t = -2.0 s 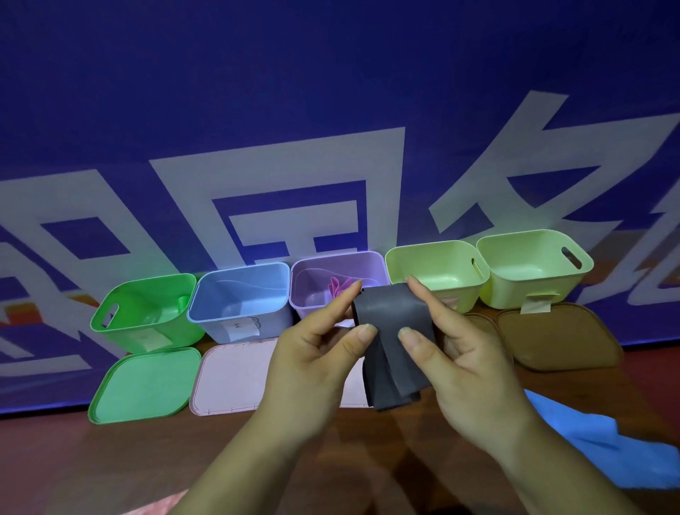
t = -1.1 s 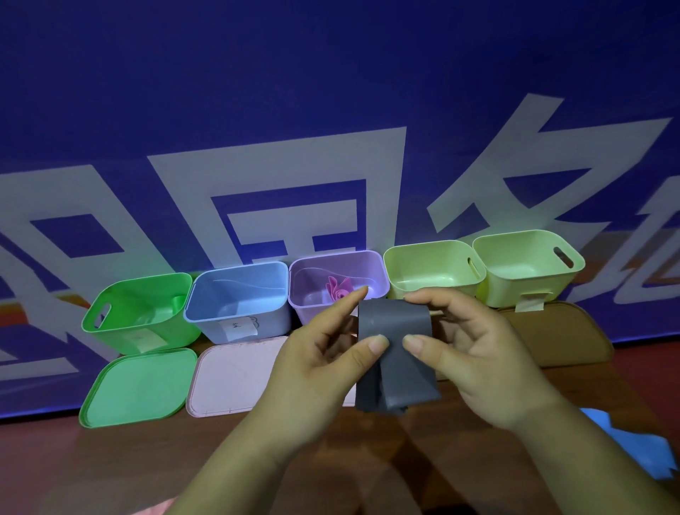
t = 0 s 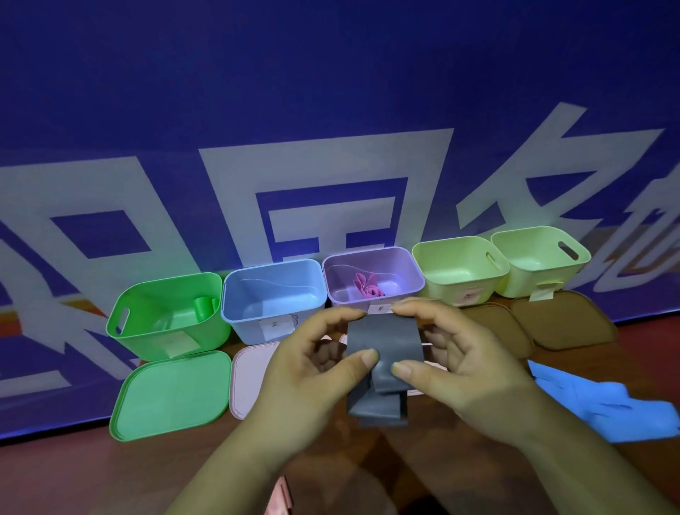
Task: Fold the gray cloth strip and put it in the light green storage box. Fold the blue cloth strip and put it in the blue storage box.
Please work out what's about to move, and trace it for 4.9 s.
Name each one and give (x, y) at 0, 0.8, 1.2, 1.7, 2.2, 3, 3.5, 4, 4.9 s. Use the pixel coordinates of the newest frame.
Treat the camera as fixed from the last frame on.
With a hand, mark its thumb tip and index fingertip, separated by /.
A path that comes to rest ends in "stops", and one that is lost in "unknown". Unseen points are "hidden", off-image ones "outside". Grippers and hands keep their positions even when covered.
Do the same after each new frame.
gray cloth strip: (382, 363) (347, 385) (326, 383) (328, 360) (432, 318) (586, 251) (560, 227) (531, 257) (520, 264)
left hand: (372, 361)/(366, 320) (332, 382)/(352, 353) (327, 402)/(330, 355) (327, 360)/(330, 319) (426, 310)/(426, 286) (582, 270)/(575, 236) (562, 235)/(564, 219) (534, 266)/(535, 259) (558, 325)/(546, 299)
right hand: (396, 368)/(392, 311) (372, 364)/(367, 341) (355, 356)/(347, 339) (347, 366)/(344, 318) (437, 336)/(442, 291) (606, 250)/(583, 236) (578, 245)/(574, 235) (561, 262)/(559, 256) (580, 326)/(574, 318)

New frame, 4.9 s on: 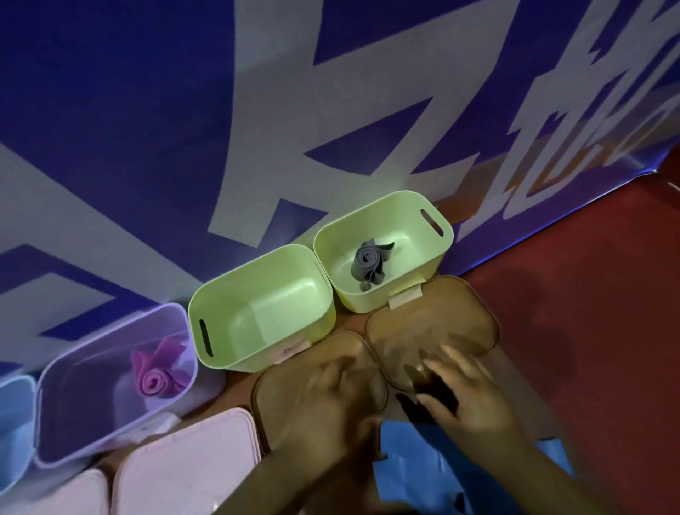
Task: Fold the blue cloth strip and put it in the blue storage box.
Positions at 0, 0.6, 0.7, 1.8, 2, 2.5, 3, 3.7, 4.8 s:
blue cloth strips: (436, 473) (436, 473) (441, 479) (403, 497) (388, 508) (365, 506) (369, 509) outside outside
left hand: (380, 417)/(372, 359) (393, 472)/(390, 448) (394, 464)/(391, 454) (305, 487)/(307, 475) outside/(284, 514) outside outside outside outside
right hand: (421, 395)/(424, 363) (426, 464)/(417, 432) (426, 461)/(417, 431) (418, 474)/(412, 445) (399, 473)/(393, 446) (372, 453)/(363, 442) (380, 464)/(365, 432) outside outside

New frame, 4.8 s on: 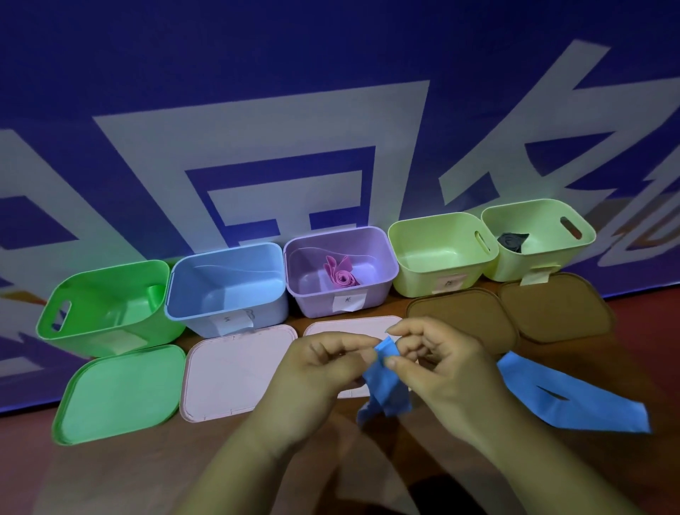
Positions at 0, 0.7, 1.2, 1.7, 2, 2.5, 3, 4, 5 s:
blue cloth strips: (385, 382) (412, 387) (475, 388) (489, 372) (489, 361) (507, 320) (445, 364) (299, 381) (319, 299)
left hand: (371, 353)/(385, 347) (398, 361)/(410, 359) (464, 366)/(475, 368) (479, 358)/(488, 356) (475, 335)/(487, 335) (458, 281)/(466, 274) (398, 282)/(413, 278) (286, 291)/(280, 266) (373, 299)/(264, 190)
right hand: (390, 362)/(389, 333) (434, 370)/(434, 351) (531, 381)/(525, 367) (533, 371)/(522, 363) (541, 353)/(531, 346) (554, 308)/(552, 292) (446, 291)/(454, 275) (315, 289)/(307, 268) (336, 221)/(346, 199)

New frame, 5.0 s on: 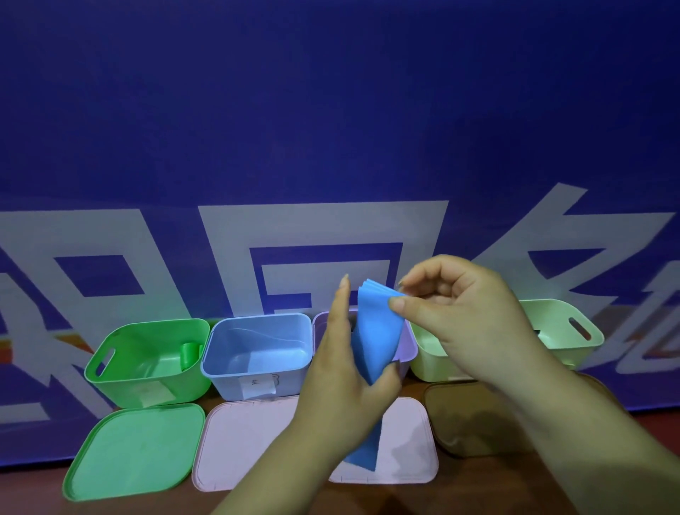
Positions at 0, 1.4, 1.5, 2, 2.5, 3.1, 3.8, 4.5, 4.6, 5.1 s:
blue cloth strips: (375, 356) (379, 370) (373, 373) (371, 378) (357, 402) (298, 421) (456, 452) (632, 466) (655, 467) (652, 430)
left hand: (413, 362)/(345, 276) (357, 317)/(354, 283) (360, 316)/(361, 289) (358, 332)/(365, 309) (334, 337)/(339, 314) (293, 345)/(295, 340) (442, 361)/(464, 339) (580, 363)/(600, 327) (590, 358)/(607, 324) (624, 335)/(629, 310)
right hand: (391, 301)/(401, 287) (391, 305)/(396, 287) (393, 302)/(397, 283) (387, 331)/(383, 304) (362, 336)/(356, 319) (326, 349)/(317, 319) (468, 347)/(459, 327) (635, 367)/(632, 334) (647, 366)/(661, 334) (638, 336)/(640, 310)

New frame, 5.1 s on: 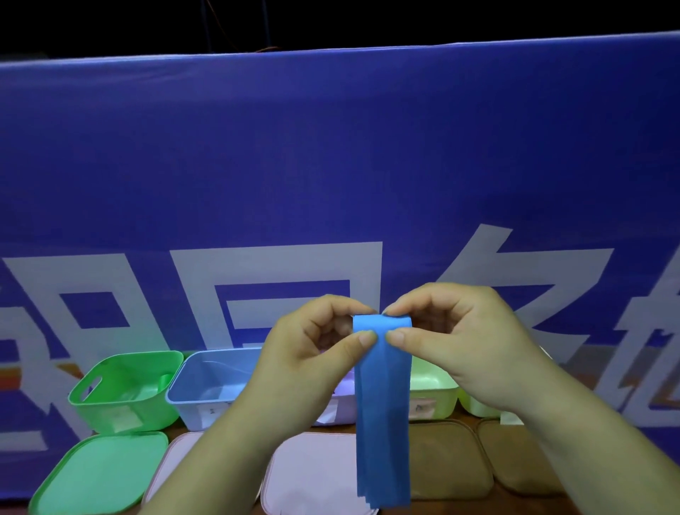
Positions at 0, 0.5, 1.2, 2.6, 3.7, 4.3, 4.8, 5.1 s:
blue cloth strips: (382, 408) (390, 381) (386, 374) (380, 374) (390, 357) (379, 358) stops
left hand: (372, 334)/(378, 315) (372, 326)/(377, 304) (372, 326)/(375, 298) (373, 325)/(378, 297) (381, 322)/(379, 288) (380, 319)/(380, 285) (376, 302)/(375, 272) (371, 301)/(374, 274)
right hand: (390, 336)/(385, 315) (392, 315)/(387, 304) (393, 305)/(387, 301) (393, 305)/(389, 300) (397, 314)/(393, 289) (397, 303)/(387, 296) (387, 326)/(387, 295) (387, 328)/(387, 295)

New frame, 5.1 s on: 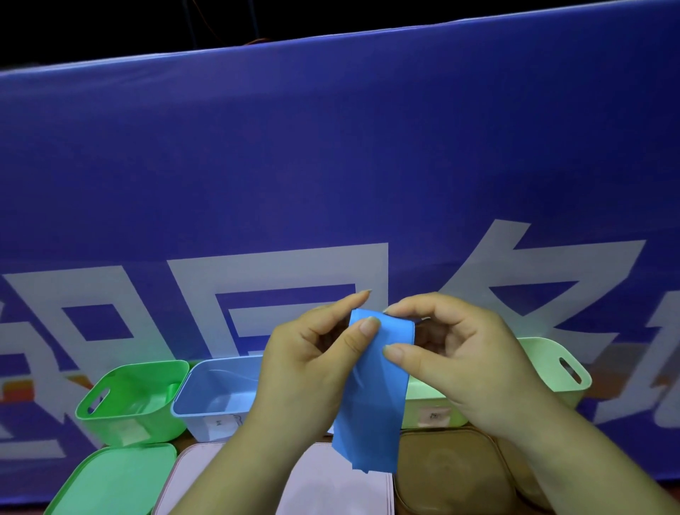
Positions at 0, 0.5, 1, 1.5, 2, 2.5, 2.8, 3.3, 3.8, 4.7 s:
blue cloth strips: (374, 391) (376, 397) (370, 399) (374, 388) (378, 389) (380, 395) (378, 389) (383, 386) (387, 382) (388, 383)
left hand: (368, 327)/(372, 294) (381, 345)/(376, 307) (374, 350)/(368, 321) (370, 336)/(365, 314) (372, 342)/(369, 305) (372, 355)/(372, 315) (374, 349)/(369, 314) (370, 342)/(369, 318) (377, 353)/(375, 310) (374, 344)/(376, 316)
right hand: (389, 354)/(388, 316) (395, 342)/(390, 312) (390, 341)/(385, 317) (386, 354)/(385, 317) (392, 339)/(390, 312) (405, 329)/(389, 321) (392, 351)/(390, 314) (393, 357)/(389, 316) (398, 341)/(393, 318) (398, 362)/(395, 319)

